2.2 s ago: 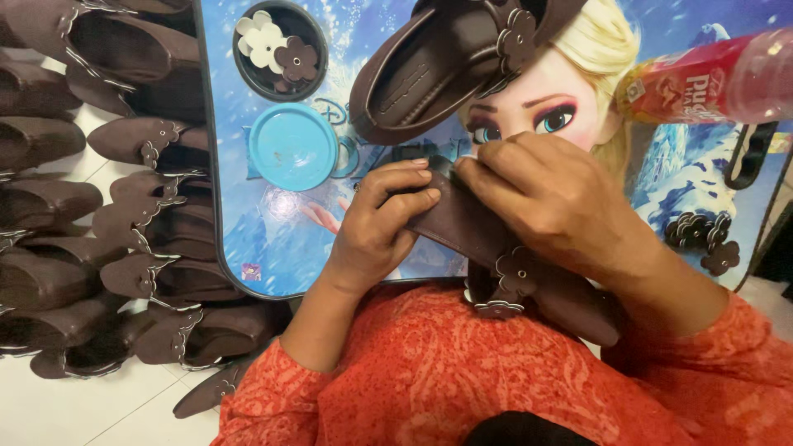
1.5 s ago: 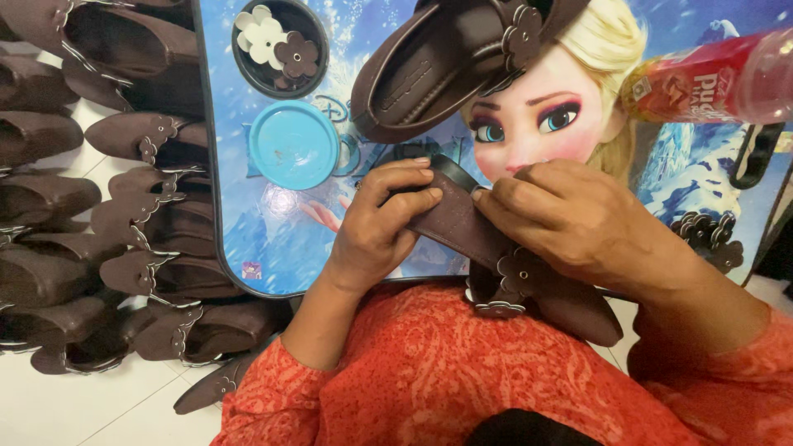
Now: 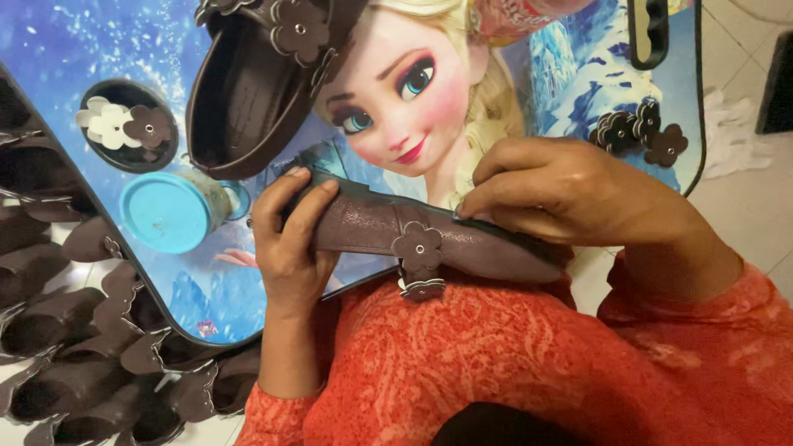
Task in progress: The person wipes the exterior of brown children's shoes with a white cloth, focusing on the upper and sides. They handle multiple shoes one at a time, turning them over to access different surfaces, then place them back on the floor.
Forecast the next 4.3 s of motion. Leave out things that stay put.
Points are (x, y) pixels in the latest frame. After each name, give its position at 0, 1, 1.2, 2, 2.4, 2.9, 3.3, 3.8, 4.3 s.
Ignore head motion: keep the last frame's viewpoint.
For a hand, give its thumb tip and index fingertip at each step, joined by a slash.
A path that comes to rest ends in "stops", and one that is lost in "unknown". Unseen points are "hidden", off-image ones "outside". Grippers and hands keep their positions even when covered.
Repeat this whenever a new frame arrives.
brown child's shoe with flower strap: (415, 235) (419, 245) (418, 245) (410, 235) (412, 201) (419, 191) (406, 173) (406, 171) (412, 171)
small white cloth: (458, 213) (619, 295) (571, 274) (578, 285) (603, 200) (633, 185) (659, 171) hidden outside
plastic bottle with red label and yellow cap: (520, 15) (520, 15) (520, 15) (520, 15) (520, 15) (520, 15) (520, 15) (520, 15) outside
left hand: (340, 213)/(328, 184) (369, 213)/(355, 192) (367, 215)/(354, 194) (358, 225)/(341, 201) (378, 235)/(358, 195) (392, 218)/(373, 176) (345, 251)/(313, 205) (361, 289)/(295, 209) (358, 288)/(295, 223)
right hand: (491, 224)/(466, 211) (647, 314)/(623, 285) (587, 327)/(567, 297) (591, 276)/(586, 271) (619, 199)/(616, 191) (646, 192)/(651, 183) (667, 175)/(671, 162) unknown

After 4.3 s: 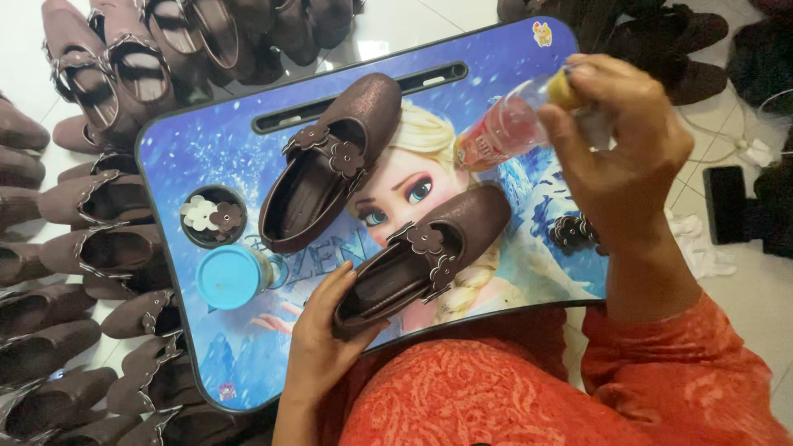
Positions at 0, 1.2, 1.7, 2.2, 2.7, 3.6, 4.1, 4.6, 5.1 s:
brown child's shoe with flower strap: (424, 258) (472, 156) stops
brown child's shoe with flower strap: (330, 161) (336, 148) (355, 179) (359, 264) (364, 272) (368, 279) (349, 272) (344, 265) (342, 266)
small white cloth: (570, 74) hidden hidden (575, 273) (338, 302) (350, 258) (338, 300) (325, 294) (327, 295)
plastic bottle with red label and yellow cap: (514, 124) (604, 180) (584, 195) (491, 222) stops
left hand: (383, 328)/(347, 270) (345, 220)/(303, 190) (304, 248)/(308, 249) (298, 335)/(313, 331) (313, 332)/(308, 332) (317, 332)/(312, 332) (297, 329)/(260, 301) (299, 314)/(256, 286) (307, 316)/(251, 265)
right hand: (550, 112)/(587, 86) (708, 218)/(712, 210) (671, 238)/(683, 229) (558, 274)/(575, 265) (350, 298)/(342, 293) (369, 260)/(351, 252) (343, 289)/(333, 283) (330, 283)/(324, 278) (332, 285)/(326, 280)

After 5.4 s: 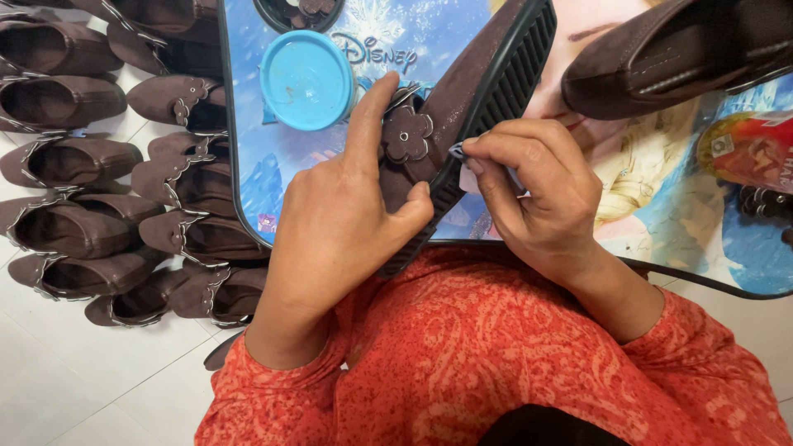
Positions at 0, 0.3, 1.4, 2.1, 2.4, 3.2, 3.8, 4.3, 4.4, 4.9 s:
brown child's shoe with flower strap: (455, 134) (456, 132) (453, 134) (449, 125) (460, 137) (467, 137) (479, 137) (490, 131) (487, 133) (442, 135)
small white cloth: (465, 167) (464, 166) (459, 164) (462, 158) (518, 168) (496, 145) (452, 207) (389, 274) (387, 266) (492, 167)
left hand: (422, 186)/(381, 68) (415, 190)/(380, 77) (422, 178)/(387, 79) (423, 230)/(343, 114) (409, 251)/(387, 163) (379, 205)/(419, 162) (388, 199)/(428, 158) (394, 196)/(427, 156) (386, 196)/(421, 157) (356, 182)/(401, 144)
right hand: (474, 155)/(477, 144) (471, 152)/(476, 142) (467, 151)/(473, 139) (470, 147)/(476, 134) (540, 149)/(553, 133) (506, 149)/(512, 137) (470, 209)/(463, 197) (417, 292)/(393, 282) (432, 265)/(407, 257) (505, 174)/(513, 168)

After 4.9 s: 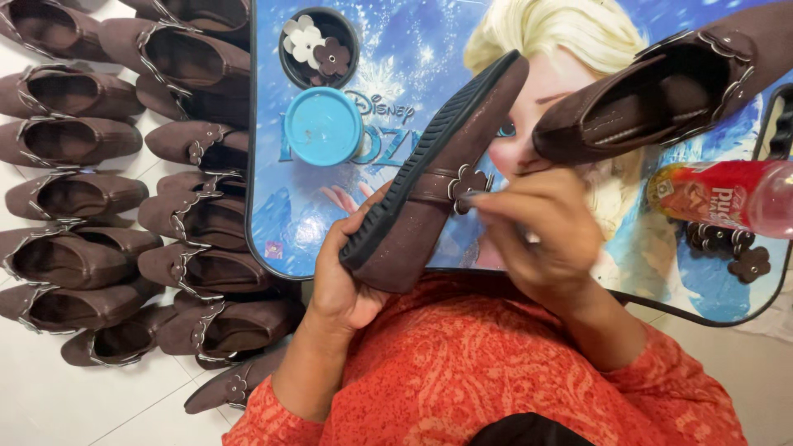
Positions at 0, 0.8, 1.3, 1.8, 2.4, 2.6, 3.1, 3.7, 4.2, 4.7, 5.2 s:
brown child's shoe with flower strap: (431, 176) (421, 171) (421, 172) (418, 168) (418, 168) (417, 167) (418, 168) (419, 170) (415, 172) (416, 174) (396, 278)
small white cloth: (471, 199) (447, 208) (454, 195) (460, 211) (510, 177) (486, 160) (493, 165) (462, 194) (483, 130) (450, 114) outside
left hand: (357, 213)/(397, 183) (347, 206)/(387, 186) (346, 207)/(387, 186) (345, 207)/(386, 186) (344, 209)/(383, 187) (344, 207)/(385, 187) (342, 208)/(383, 187) (347, 207)/(388, 184) (342, 205)/(387, 177) (342, 207)/(387, 178) (282, 262)/(363, 246)
right hand: (482, 205)/(487, 199) (459, 219)/(459, 208) (464, 208)/(465, 195) (470, 222)/(467, 208) (518, 174)/(521, 164) (491, 169)/(492, 157) (500, 170)/(503, 162) (469, 203)/(472, 190) (481, 115)/(490, 82) (469, 140)/(446, 107) outside

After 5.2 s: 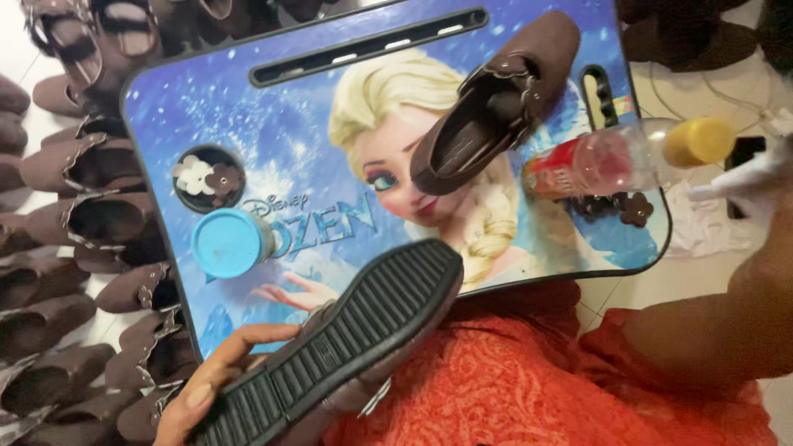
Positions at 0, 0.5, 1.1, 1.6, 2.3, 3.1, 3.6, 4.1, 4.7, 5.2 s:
brown child's shoe with flower strap: (328, 347) (383, 311) (386, 246) (405, 194) (403, 197) (370, 209) (368, 209) (365, 213) (365, 214) (353, 214)
small white cloth: (731, 183) (759, 123) (744, 121) hidden hidden (459, 232) (394, 203) (434, 273) (433, 246) (413, 228)
plastic bottle with red label and yellow cap: (619, 157) (605, 162) (630, 156) (712, 197) (637, 147) (591, 152) stops
left hand: (203, 379)/(295, 329) (271, 228)/(344, 270) (248, 198)/(307, 166) (375, 221)/(333, 180) (409, 193)/(406, 192) (378, 215)/(378, 199) (379, 213)/(380, 199) (375, 214)/(375, 200) (378, 215)/(376, 201) (381, 228)/(371, 214)
right hand: (713, 186)/(734, 167) (774, 157)/outside (691, 149)/(709, 122) (750, 156)/(727, 138) (735, 173)/(715, 157) (479, 237)/(478, 221) (415, 216)/(401, 202) (460, 297)/(439, 277) (446, 254)/(441, 237) (424, 232)/(424, 226)

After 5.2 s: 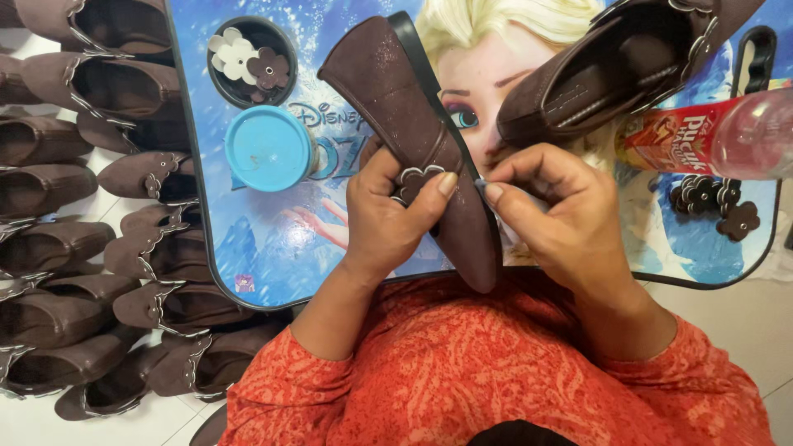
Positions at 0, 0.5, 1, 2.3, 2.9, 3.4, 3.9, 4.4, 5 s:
brown child's shoe with flower strap: (419, 151) (422, 155) (424, 154) (433, 168) (430, 156) (461, 175) (475, 233) (468, 230) (466, 230)
small white cloth: (482, 185) (489, 188) (484, 185) (507, 295) (491, 292) (559, 249) (552, 244) (518, 250) (494, 256)
left hand: (448, 177)/(439, 156) (460, 207)/(452, 189) (461, 202)/(452, 182) (441, 166)/(436, 146) (427, 153)/(438, 145) (500, 244)/(491, 204) (499, 260)/(495, 241) (476, 240)/(481, 229) (473, 227)/(479, 229)
right hand: (495, 192)/(496, 185) (500, 188)/(515, 187) (497, 190)/(508, 187) (497, 317)/(499, 310) (495, 307)/(492, 299) (563, 247)/(576, 248) (569, 238)/(581, 228) (527, 279)/(514, 265) (503, 268)/(496, 255)

